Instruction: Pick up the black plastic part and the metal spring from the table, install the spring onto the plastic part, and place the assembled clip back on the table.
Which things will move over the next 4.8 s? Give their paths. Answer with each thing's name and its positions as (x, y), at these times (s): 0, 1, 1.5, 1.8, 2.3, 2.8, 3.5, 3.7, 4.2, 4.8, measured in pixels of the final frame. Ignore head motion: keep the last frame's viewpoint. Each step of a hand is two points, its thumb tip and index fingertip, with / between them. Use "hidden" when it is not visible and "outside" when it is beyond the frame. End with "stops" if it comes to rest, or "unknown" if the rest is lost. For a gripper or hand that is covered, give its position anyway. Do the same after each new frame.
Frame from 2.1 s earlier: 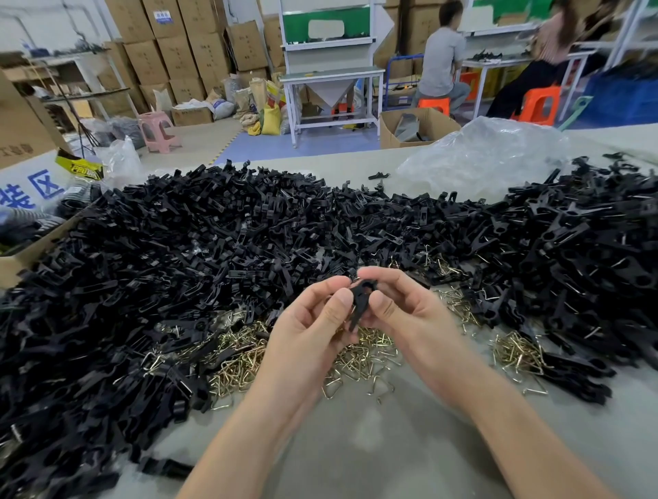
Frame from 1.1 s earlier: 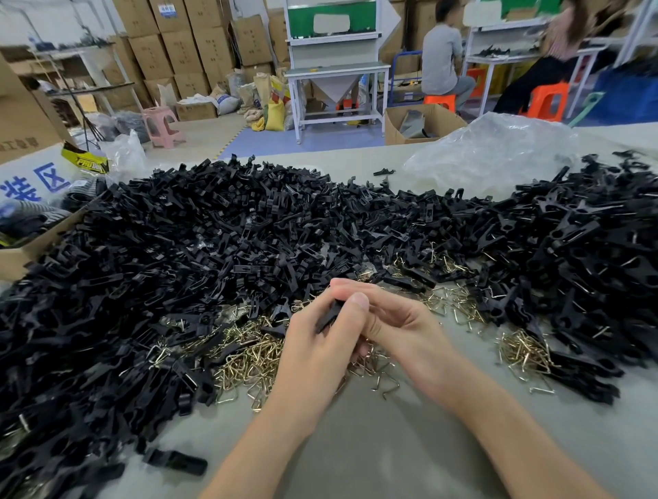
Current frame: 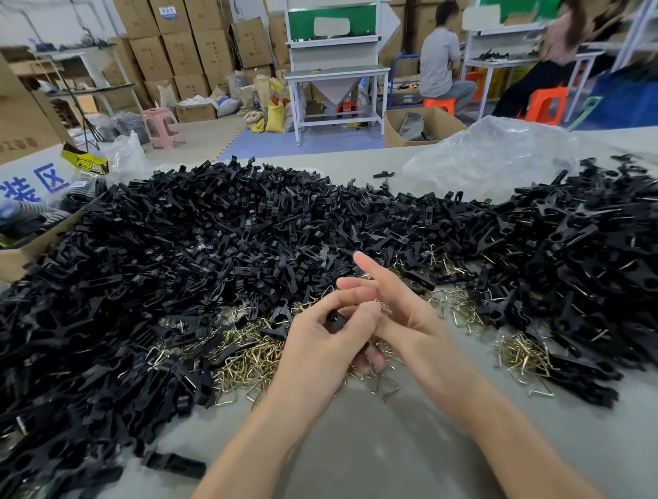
black plastic clip: (335, 322) (369, 276) hidden hidden hidden hidden hidden hidden hidden hidden
black plastic clip half: hidden hidden (287, 284) (301, 268) (267, 257) (328, 270) (377, 285) (381, 287) (375, 294) (373, 294)
black plastic clip half: hidden hidden hidden hidden hidden hidden hidden (348, 276) (362, 287) (368, 291)
left hand: (375, 308)/(385, 299) (389, 315)/(350, 260) (301, 282)/(286, 257) (305, 273)/(293, 255) (262, 262)/(263, 246) (326, 280)/(318, 252) (353, 299)/(366, 266) (330, 288)/(335, 250) (353, 294)/(368, 275) (358, 297)/(374, 281)
right hand: (354, 309)/(350, 257) (386, 278)/(377, 267) (447, 249)/(414, 251) (426, 263)/(401, 262) (419, 267)/(392, 271) (403, 276)/(386, 255) (363, 290)/(341, 281) (381, 284)/(364, 274) (373, 294)/(361, 286) (371, 297)/(363, 285)

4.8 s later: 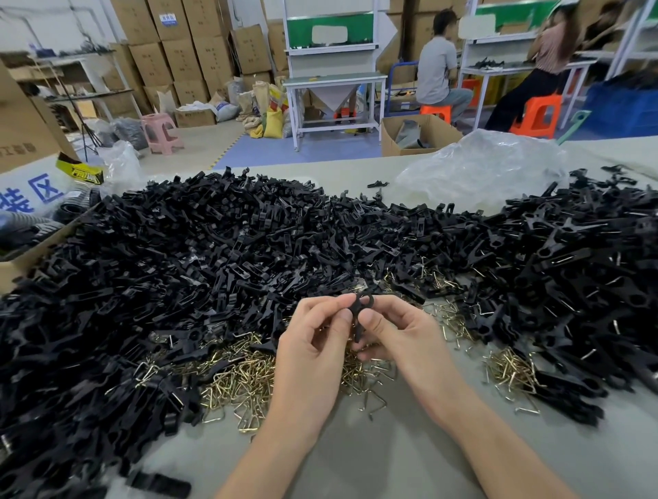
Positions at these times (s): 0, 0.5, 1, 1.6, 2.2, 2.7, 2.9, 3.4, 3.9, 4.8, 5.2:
black plastic clip half: (360, 311) (394, 294) (388, 295) (388, 294) (387, 296) (384, 296) (382, 296) (383, 297) (382, 297) (380, 298) (375, 297)
black plastic clip half: (355, 308) (386, 287) (381, 287) (381, 287) (380, 288) (378, 288) (376, 288) (377, 288) (376, 289) (375, 289) (369, 289)
left hand: (346, 314)/(360, 298) (354, 342)/(341, 315) (322, 308)/(330, 304) (320, 307)/(328, 304) (307, 311)/(331, 293) (292, 325)/(316, 286) (277, 337)/(312, 283) (297, 319)/(319, 280) (292, 312)/(315, 280) (272, 315)/(302, 306) (297, 298)/(301, 276)
right hand: (358, 314)/(351, 302) (391, 290)/(394, 284) (382, 293)/(390, 285) (383, 292)/(391, 285) (383, 294)/(389, 286) (377, 297)/(387, 287) (377, 296)/(386, 288) (376, 297)/(385, 288) (375, 297)/(384, 288) (375, 297)/(384, 289) (368, 301)/(377, 291)

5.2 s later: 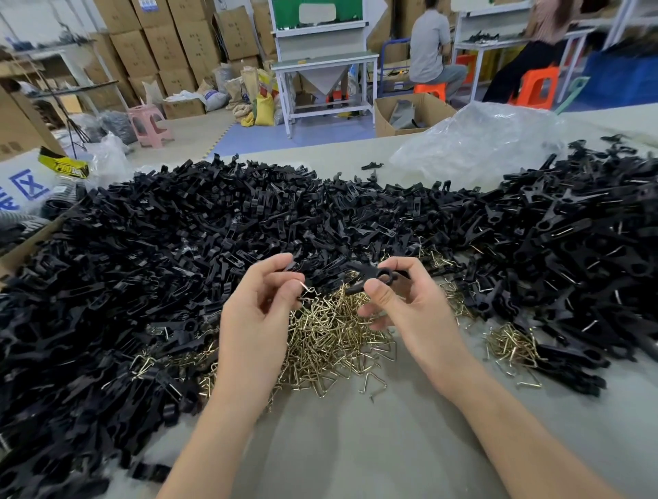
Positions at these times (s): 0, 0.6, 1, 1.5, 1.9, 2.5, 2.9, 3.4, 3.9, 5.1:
black plastic clip half: (371, 278) (356, 294) (340, 299) (326, 314) (327, 315) (311, 308) (311, 311) (460, 207) hidden hidden
black plastic clip half: (365, 270) (350, 288) (338, 298) (325, 313) (326, 314) (310, 306) (305, 306) (456, 205) hidden hidden
brass wire spring: (306, 289) (336, 302) hidden hidden hidden hidden hidden hidden hidden hidden
left hand: (292, 282)/(294, 260) (327, 291)/(318, 266) (355, 300)/(362, 279) (360, 305)/(372, 304) (361, 307)/(372, 311) (345, 288)/(355, 299) (333, 281)/(336, 300) (345, 298)/(342, 272) (289, 295)/(273, 272) (237, 284)/(240, 265)
right hand: (365, 282)/(373, 271) (347, 304)/(354, 281) (349, 316)/(338, 292) (340, 317)/(321, 297) (341, 317)/(326, 289) (354, 292)/(342, 256) (316, 341)/(320, 285) (464, 231)/(462, 216) (386, 282)/(368, 267) (387, 282)/(370, 270)

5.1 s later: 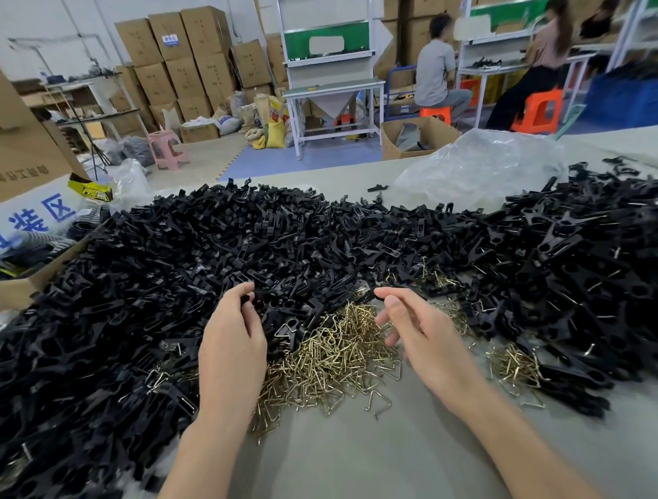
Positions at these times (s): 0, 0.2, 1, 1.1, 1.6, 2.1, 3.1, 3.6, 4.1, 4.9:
black plastic clip half: hidden hidden (347, 304) (361, 312) (388, 305) (368, 318) (377, 310) (367, 310) (360, 311) (384, 304)
black plastic clip half: hidden hidden hidden hidden (343, 295) (346, 303) (343, 305) (354, 299) (353, 306) (378, 295)
left hand: (247, 303)/(250, 284) (254, 312)/(265, 301) (350, 319)/(335, 309) (368, 328)/(355, 314) (339, 317)/(363, 297) (333, 306)/(360, 297) (349, 315)/(354, 296) (344, 312)/(355, 292) (354, 317)/(351, 304) (357, 341)/(348, 312)
right hand: (390, 302)/(373, 291) (390, 303)/(372, 290) (368, 311)/(350, 294) (359, 320)/(344, 303) (389, 297)/(376, 290) (361, 325)/(352, 294) (371, 315)/(365, 283) (360, 327)/(357, 290) (354, 332)/(351, 289) (383, 304)/(394, 293)

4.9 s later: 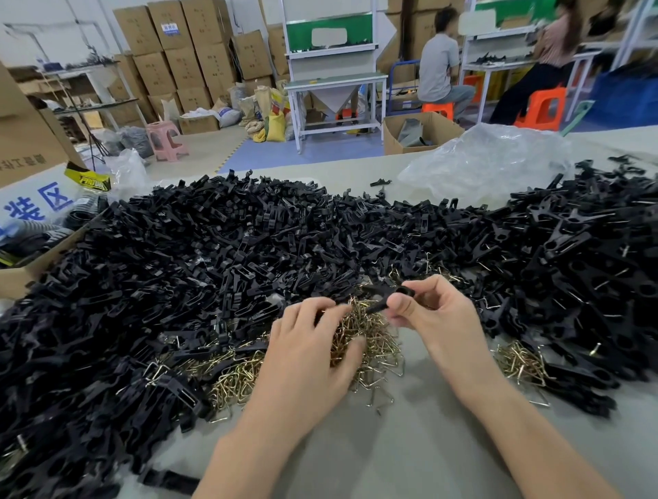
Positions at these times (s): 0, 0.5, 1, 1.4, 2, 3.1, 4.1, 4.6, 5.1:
black plastic clip half: (389, 298) (390, 300) (374, 306) (367, 310) (370, 310) (369, 305) (356, 341) (347, 337) (330, 329)
black plastic clip half: (383, 290) (384, 291) (368, 297) (361, 300) (365, 301) (364, 297) (355, 338) (339, 329) (325, 322)
left hand: (361, 336)/(351, 307) (336, 317)/(336, 319) (331, 300)/(338, 301) (336, 300)/(343, 303) (348, 306)/(350, 310) (343, 298)/(352, 299) (369, 333)/(391, 326) (372, 325)/(386, 340) (359, 308)/(370, 316)
right hand: (389, 298)/(399, 288) (394, 297)/(401, 285) (376, 308)/(377, 291) (363, 328)/(378, 306) (359, 324)/(374, 304) (362, 316)/(374, 294) (355, 345)/(355, 323) (349, 345)/(342, 318) (355, 329)/(343, 294)

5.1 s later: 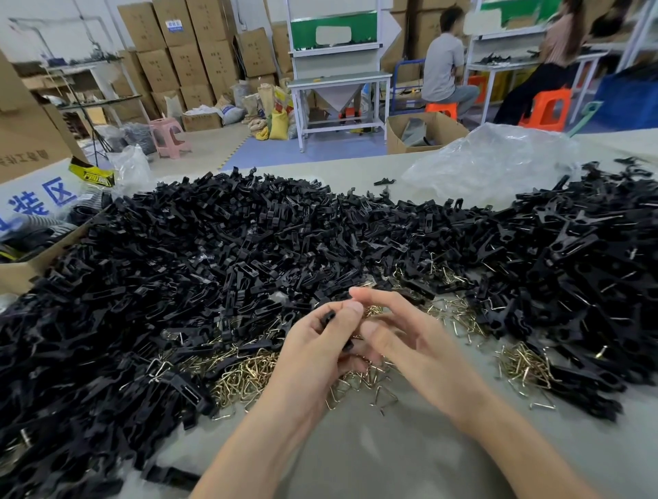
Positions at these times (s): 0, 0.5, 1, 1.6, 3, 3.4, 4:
black plastic clip half: (335, 327) (399, 284) hidden hidden hidden hidden hidden
black plastic clip half: (330, 320) (395, 282) hidden hidden hidden hidden hidden
black plastic clip half: hidden hidden hidden hidden (413, 283) (402, 292) (388, 288)
black plastic clip half: hidden hidden hidden hidden (375, 334) (406, 358) (406, 358)
left hand: (365, 307)/(375, 315) (375, 311)/(379, 291) (314, 302)/(321, 287) (354, 277)/(349, 259) (408, 343)/(392, 294) (358, 324)/(363, 274) (361, 307)/(368, 287)
right hand: (360, 328)/(348, 293) (383, 300)/(393, 283) (402, 289)/(393, 267) (404, 296)/(390, 280) (413, 281)/(395, 283) (387, 302)/(382, 294) (387, 304)/(375, 281)

